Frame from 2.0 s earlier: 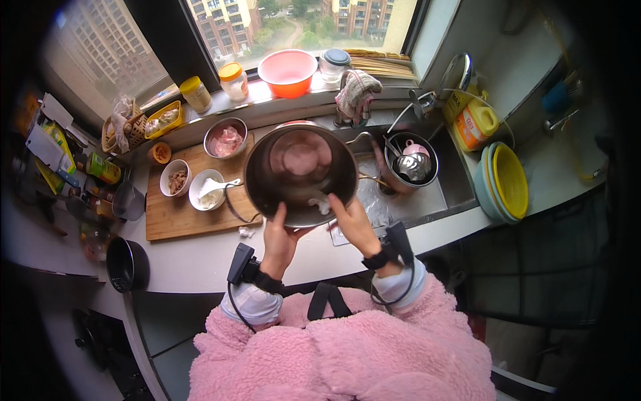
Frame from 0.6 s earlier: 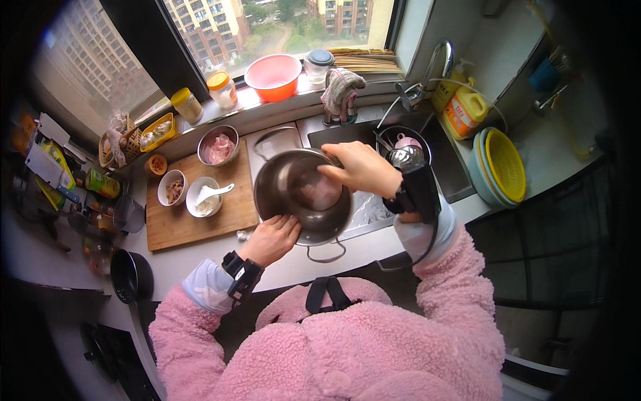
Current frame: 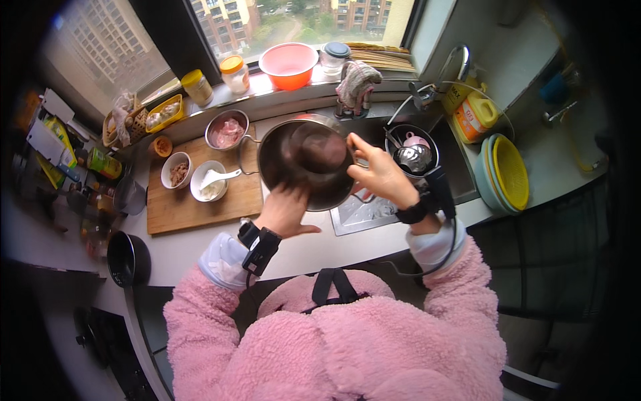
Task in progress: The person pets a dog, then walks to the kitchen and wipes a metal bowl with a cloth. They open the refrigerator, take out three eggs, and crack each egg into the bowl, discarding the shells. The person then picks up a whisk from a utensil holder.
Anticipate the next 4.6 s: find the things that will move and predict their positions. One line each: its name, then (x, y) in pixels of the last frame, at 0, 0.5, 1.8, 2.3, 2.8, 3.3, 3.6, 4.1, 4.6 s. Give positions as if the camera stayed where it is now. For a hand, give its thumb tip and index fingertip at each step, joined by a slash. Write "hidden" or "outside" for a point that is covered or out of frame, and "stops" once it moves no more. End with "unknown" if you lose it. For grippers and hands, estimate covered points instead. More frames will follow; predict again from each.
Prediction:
steel two-handled pot: (306, 164) (302, 171) (335, 186) (337, 187) (342, 194) (337, 196) (331, 192) (331, 194) (336, 203)
white wiping tissue: hidden hidden (334, 205) (302, 208) (302, 213) (303, 218) (304, 222) (315, 160) (306, 180)
left hand: (318, 229)/(309, 181) (329, 206)/(332, 191) (304, 216)/(292, 187) (309, 222)/(294, 190) (313, 229)/(298, 197) (307, 230)/(292, 199) (305, 225)/(288, 196) (306, 229)/(288, 197) (308, 236)/(288, 201)
right hand: (348, 170)/(348, 154) (347, 175)/(343, 162) (334, 192)/(334, 182) (306, 210)/(310, 207) (311, 197)/(308, 192) (303, 184)/(303, 181) (311, 226)/(313, 220) (320, 166)/(323, 163) (316, 180)/(317, 174)

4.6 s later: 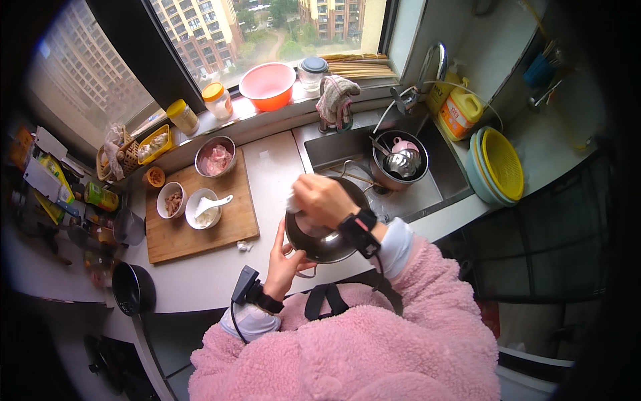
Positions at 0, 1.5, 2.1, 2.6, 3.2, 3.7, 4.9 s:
steel two-handled pot: (327, 220) (315, 214) (335, 205) (352, 214) (244, 271) (193, 298) (299, 255)
white wiping tissue: (293, 202) hidden (454, 257) hidden hidden hidden hidden
left hand: (302, 254)/(279, 222) (290, 252)/(265, 216) (325, 238)/(303, 216) (342, 250)/(319, 229) (252, 305)/(237, 293) (199, 327)/(186, 316) (284, 287)/(272, 269)
right hand: (303, 200)/(303, 194) (316, 232)/(312, 226) (452, 262)/(453, 260) (468, 264)/(473, 261) (359, 241)/(359, 233) (247, 263)/(245, 247) (459, 259)/(465, 250)

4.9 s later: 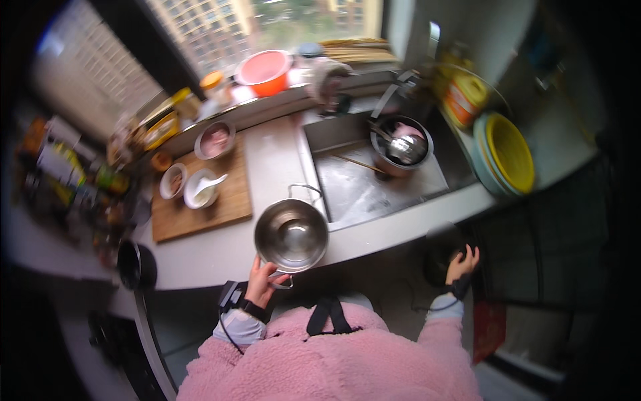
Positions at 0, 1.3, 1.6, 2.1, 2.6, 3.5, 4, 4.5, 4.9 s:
steel two-handled pot: (291, 236) (240, 235) (238, 229) (227, 220) (226, 226) (232, 253) hidden hidden hidden
left hand: (274, 266)/(265, 248) (222, 250)/(220, 244) (224, 252)/(222, 248) (216, 254)/(217, 249) (222, 252)/(224, 250) (273, 261)/(281, 253) (491, 354)/(488, 356) (548, 345)/(546, 348) unknown
right hand: (461, 253)/(467, 244) (274, 237)/(265, 230) (276, 232)/(267, 227) (231, 228)/(229, 224) (242, 233)/(235, 229) (405, 344)/(407, 340) outside (523, 393)/(527, 390) (553, 371)/(555, 368)

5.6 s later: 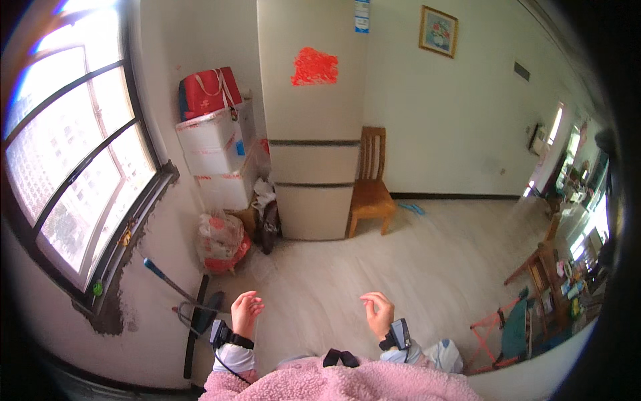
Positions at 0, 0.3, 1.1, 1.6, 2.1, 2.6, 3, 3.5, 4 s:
upper refrigerator door: (314, 68) (314, 68) (315, 79) (314, 89) (367, 103) (406, 123) (414, 132) stops
left hand: (249, 296)/(255, 293) (253, 210)/(259, 211) (272, 102)/(268, 106) (273, 116)/(268, 115) (288, 135)/(292, 138) (306, 119)/(305, 121) stops
right hand: (367, 301)/(362, 299) (318, 208)/(315, 208) (286, 109)/(286, 108) (276, 122)/(277, 110) (325, 171)/(347, 162) (423, 185)/(439, 192) (452, 193)/(462, 196) (399, 135)/(405, 129) (338, 118)/(337, 114)

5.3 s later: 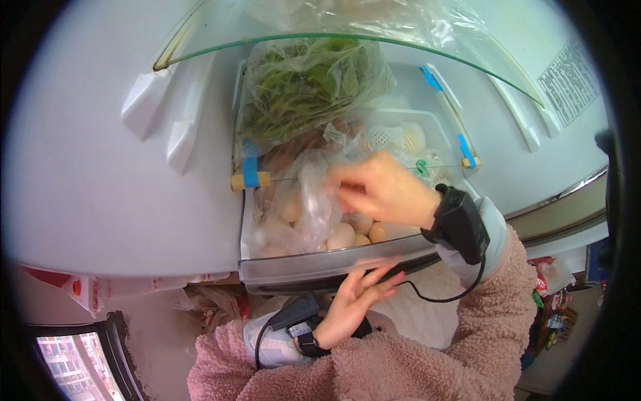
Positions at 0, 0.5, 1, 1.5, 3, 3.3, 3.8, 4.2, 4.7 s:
clear plastic egg bag: (306, 206) (307, 199) (312, 211) (310, 209) (322, 212) (302, 209) (276, 215) (286, 211) (284, 206)
speckled pale egg: hidden hidden hidden hidden (342, 281) (344, 283) (336, 292) (334, 293) (350, 290)
left hand: (381, 286)/(388, 259) (379, 289)/(386, 259) (379, 289)/(387, 260) (381, 285)/(386, 259) (331, 275)/(342, 251) (332, 279)/(345, 255) (328, 290)/(340, 266) (327, 291)/(338, 267) (345, 289)/(354, 268)
right hand: (340, 196)/(335, 192) (346, 167)/(339, 166) (360, 222)/(366, 214) (349, 239)/(343, 222) (359, 201)/(346, 195) (351, 236)/(345, 236) (306, 226)/(291, 215) (305, 237)/(292, 214) (304, 235)/(290, 216)

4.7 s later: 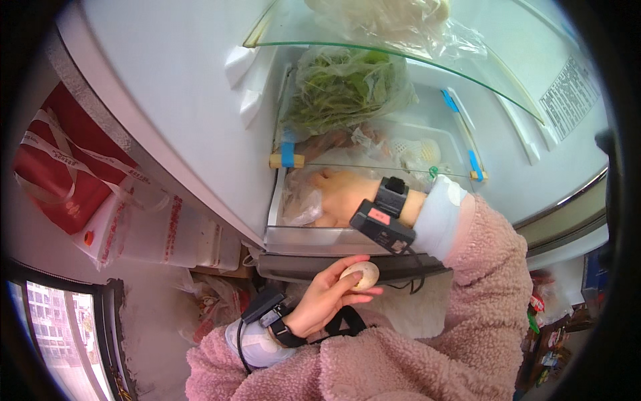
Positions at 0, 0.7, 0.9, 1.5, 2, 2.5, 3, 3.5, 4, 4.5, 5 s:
upper refrigerator door: hidden hidden hidden (578, 285) (578, 285) (578, 285) (567, 289) (560, 315) hidden hidden hidden
clear plastic crisper drawer: (356, 241) (364, 238) (362, 238) (375, 228) (378, 184) (384, 179) stops
clear plastic egg bag: (307, 197) (350, 159) (350, 159) (350, 159) (350, 159) (350, 159) (350, 159) (350, 159) (350, 159) (350, 159) hidden
speckled pale egg: (361, 276) (373, 265) (376, 265) (382, 250) (370, 197) (470, 311) (426, 339) (375, 362) (324, 377) outside hidden
light brown egg: hidden (333, 211) (338, 204) (477, 214) (514, 298) (509, 372) (514, 375) (492, 400) outside outside outside
cream white egg: hidden hidden hidden (458, 195) (503, 281) (506, 355) (509, 366) (487, 391) outside outside outside
left hand: (357, 273)/(366, 257) (377, 264)/(379, 250) (381, 265)/(383, 252) (385, 250)/(384, 240) (373, 194)/(371, 185) (470, 316)/(482, 304) (479, 321)/(492, 287) (462, 324)/(481, 293) (329, 381)/(340, 363) outside outside
right hand: (324, 223)/(312, 205) (337, 225)/(321, 205) (340, 224)/(330, 203) (478, 235)/(457, 186) (522, 312)/(502, 278) (513, 381)/(511, 351) (520, 382)/(515, 359) outside/(495, 383) outside outside outside

